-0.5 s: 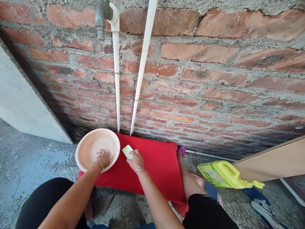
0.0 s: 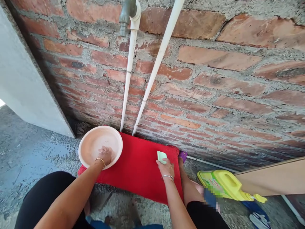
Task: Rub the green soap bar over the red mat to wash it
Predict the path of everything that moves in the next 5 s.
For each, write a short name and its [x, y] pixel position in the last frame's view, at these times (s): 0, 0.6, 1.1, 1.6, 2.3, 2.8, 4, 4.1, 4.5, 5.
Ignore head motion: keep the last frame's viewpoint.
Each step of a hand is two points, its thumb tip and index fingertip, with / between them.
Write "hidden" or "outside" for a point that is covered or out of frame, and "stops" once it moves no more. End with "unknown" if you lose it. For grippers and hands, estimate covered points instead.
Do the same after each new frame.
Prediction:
green soap bar: [162, 157] [163, 156] [134, 146] [148, 147] [157, 150] [146, 143] [162, 169] [155, 168] [146, 167] [132, 174]
left hand: [108, 156]/[108, 148] [108, 156]/[108, 148] [108, 155]/[108, 148] [108, 156]/[108, 148] [110, 155]/[108, 148] [109, 155]/[108, 148] [113, 158]/[113, 156] [116, 160]/[114, 158] [112, 166]/[115, 158] [112, 165]/[115, 158]
right hand: [156, 160]/[160, 158] [157, 159]/[161, 158] [135, 153]/[135, 148] [145, 152]/[148, 150] [153, 152]/[157, 152] [144, 149]/[145, 146] [155, 172]/[157, 171] [150, 173]/[153, 171] [146, 176]/[148, 171] [134, 184]/[135, 177]

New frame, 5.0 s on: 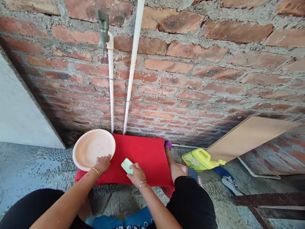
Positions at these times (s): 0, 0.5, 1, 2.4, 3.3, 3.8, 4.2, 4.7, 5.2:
green soap bar: [128, 167] [136, 169] [152, 167] [109, 179] [123, 172] [113, 170] [131, 165] [141, 169] [141, 171]
right hand: [130, 175]/[130, 169] [139, 176]/[139, 170] [150, 174]/[149, 169] [117, 187]/[112, 180] [129, 180]/[126, 174] [119, 178]/[116, 171] [135, 174]/[133, 167] [144, 177]/[143, 171] [143, 181]/[143, 173]

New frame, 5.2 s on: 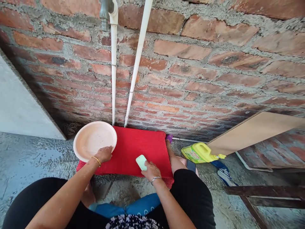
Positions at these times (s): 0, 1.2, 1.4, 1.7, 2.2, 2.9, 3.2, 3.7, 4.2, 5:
green soap bar: [142, 163] [143, 158] [140, 156] [136, 154] [132, 149] [134, 158] [139, 170] [126, 145] [128, 141] [133, 139]
left hand: [110, 155]/[111, 151] [111, 155]/[111, 150] [111, 156]/[111, 151] [110, 155]/[111, 151] [111, 155]/[111, 150] [124, 162]/[128, 148] [137, 175]/[138, 159] [130, 149]/[121, 146] [133, 143]/[125, 140] [137, 142]/[130, 138]
right hand: [144, 172]/[144, 165] [141, 163]/[146, 159] unknown

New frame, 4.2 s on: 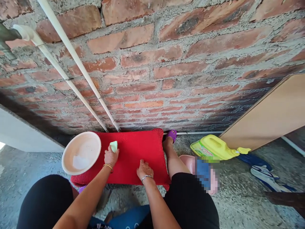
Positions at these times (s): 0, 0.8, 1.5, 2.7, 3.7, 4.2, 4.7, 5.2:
green soap bar: [113, 147] [119, 144] [130, 140] [131, 153] [117, 147] [112, 142] [114, 137] [131, 144]
left hand: [118, 149]/[110, 146] [123, 147]/[116, 144] [132, 143]/[126, 138] [132, 156]/[126, 149] [122, 150]/[116, 146] [117, 144]/[111, 142] [118, 140]/[113, 137] [133, 148]/[129, 142]

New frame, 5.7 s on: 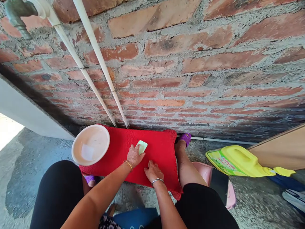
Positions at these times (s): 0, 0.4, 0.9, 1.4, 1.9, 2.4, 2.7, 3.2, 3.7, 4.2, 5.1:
green soap bar: [141, 148] [125, 137] [125, 134] [136, 137] [137, 136] [144, 142] [131, 155] [120, 184] [115, 189] [130, 165] [120, 158]
left hand: [141, 151]/[137, 144] [130, 142]/[124, 137] [130, 138]/[125, 135] [139, 142]/[135, 137] [140, 141]/[136, 136] [144, 146]/[143, 140] [130, 160]/[132, 153] [112, 188]/[119, 184] [109, 197]/[114, 192] [111, 169]/[112, 164] [111, 169]/[109, 163]
right hand: [147, 168]/[147, 165] [147, 168]/[147, 165] [147, 168]/[148, 165] [147, 168]/[147, 165] [147, 169]/[147, 165] [147, 169]/[148, 165] [147, 170]/[148, 165] [124, 179]/[126, 170] [112, 204]/[116, 185] [126, 175]/[131, 165] [120, 167]/[122, 159]

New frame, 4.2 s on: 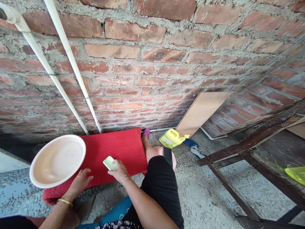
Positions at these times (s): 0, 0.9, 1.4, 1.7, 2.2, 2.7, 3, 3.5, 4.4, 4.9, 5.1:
green soap bar: [111, 163] [99, 162] [113, 151] [109, 154] [100, 152] [103, 147] [121, 142] [109, 142] [137, 135] [109, 134] [131, 131]
right hand: [108, 174]/[111, 164] [101, 170]/[102, 162] [111, 159]/[114, 154] [110, 162]/[113, 155] [101, 160]/[103, 154] [103, 153]/[106, 149] [118, 147]/[121, 144] [109, 148]/[112, 144] [133, 137]/[137, 136] [110, 139]/[111, 135] [129, 136]/[132, 134]

